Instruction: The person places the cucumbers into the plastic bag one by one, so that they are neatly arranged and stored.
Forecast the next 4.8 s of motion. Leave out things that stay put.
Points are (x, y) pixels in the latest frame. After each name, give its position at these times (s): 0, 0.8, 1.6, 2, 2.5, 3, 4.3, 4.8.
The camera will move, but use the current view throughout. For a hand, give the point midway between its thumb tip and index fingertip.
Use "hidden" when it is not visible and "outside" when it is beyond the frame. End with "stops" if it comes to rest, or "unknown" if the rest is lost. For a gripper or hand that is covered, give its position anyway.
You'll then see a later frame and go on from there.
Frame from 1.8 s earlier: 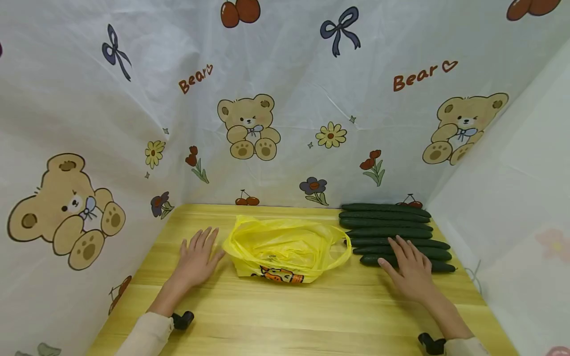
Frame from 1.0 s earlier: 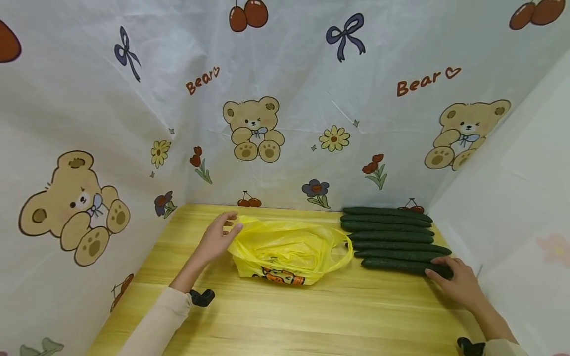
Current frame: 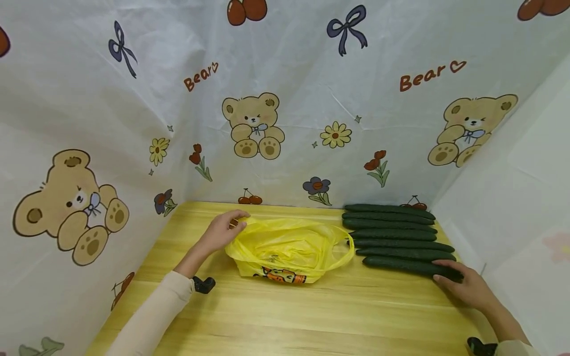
green cucumber: (412, 266) (414, 266) (411, 248) (386, 232) (345, 228) (308, 228) (294, 233) (290, 236)
left hand: (252, 221) (248, 224) (251, 227) (254, 226) (257, 227) (261, 226) (262, 228) (263, 231)
right hand: (438, 270) (442, 270) (444, 248) (416, 232) (371, 226) (330, 225) (310, 230) (309, 237)

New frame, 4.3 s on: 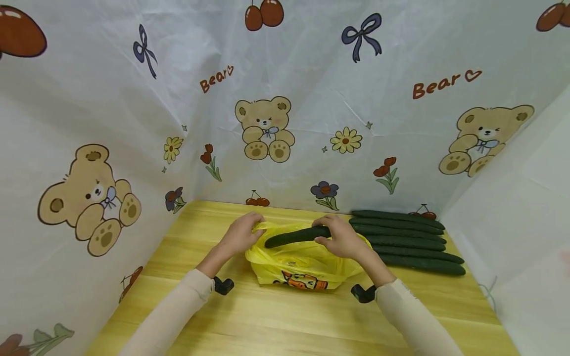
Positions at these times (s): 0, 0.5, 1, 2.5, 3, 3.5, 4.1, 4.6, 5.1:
green cucumber: (301, 235) (296, 239) (300, 252) (300, 241) stops
green cucumber: (412, 262) (412, 262) (412, 262) (404, 262) (408, 262) (419, 252) (386, 233) (334, 238) (301, 243)
right hand: (317, 234) (315, 240) (320, 257) (435, 267) (436, 269) (453, 256) (417, 238) (361, 238) (321, 242)

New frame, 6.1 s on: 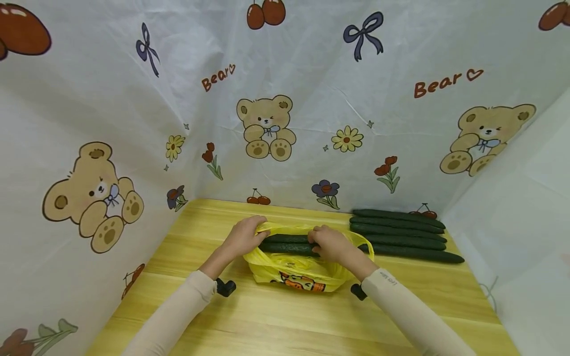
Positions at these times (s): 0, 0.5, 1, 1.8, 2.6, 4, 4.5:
green cucumber: (410, 251) (410, 251) (410, 251) (407, 255) (400, 227) (300, 246) (311, 268)
right hand: (315, 249) (360, 239) (428, 256) (442, 260) (439, 228) (321, 244) (327, 246)

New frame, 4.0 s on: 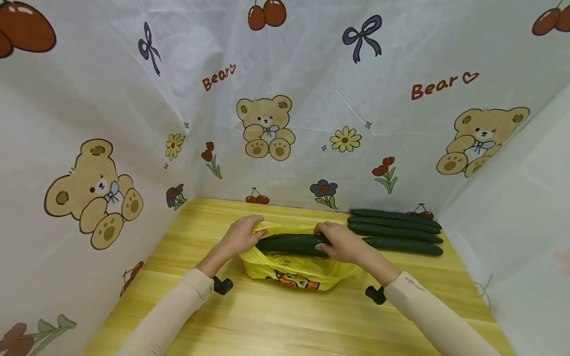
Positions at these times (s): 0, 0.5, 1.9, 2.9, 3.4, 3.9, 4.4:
green cucumber: (298, 244) (309, 268) stops
green cucumber: (398, 244) (398, 244) (395, 251) (406, 238) (403, 221) (372, 223) (329, 226)
right hand: (319, 243) (325, 245) (428, 253) (432, 238) (431, 221) (397, 220) (351, 219)

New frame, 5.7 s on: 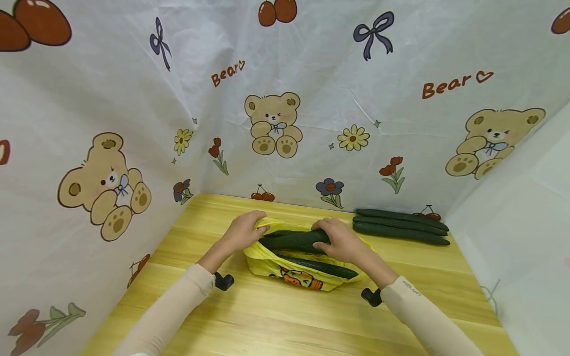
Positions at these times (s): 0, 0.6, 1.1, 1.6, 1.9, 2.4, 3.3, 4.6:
green cucumber: (297, 240) (301, 249) stops
right hand: (316, 240) (324, 243) (345, 239) (394, 232) (419, 234) (429, 242) (432, 246) (432, 229)

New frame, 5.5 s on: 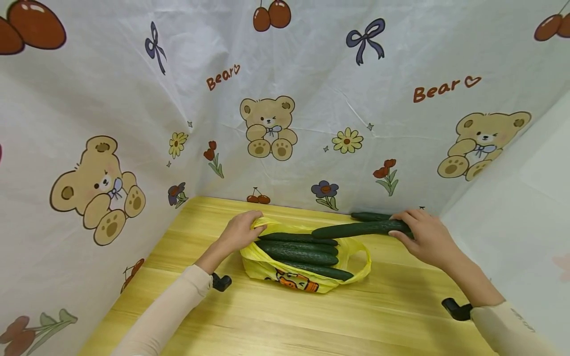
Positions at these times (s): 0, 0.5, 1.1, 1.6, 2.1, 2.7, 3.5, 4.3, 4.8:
green cucumber: (363, 228) (329, 231) (303, 228) (296, 227) (298, 236) (300, 237) stops
green cucumber: (393, 226) (393, 226) (393, 226) (393, 226) (393, 226) (393, 226) (393, 226) (391, 228) (393, 239)
right hand: (396, 229) (359, 228) (334, 226) (316, 227) (321, 236) (328, 236) (389, 232) (424, 238) (426, 245)

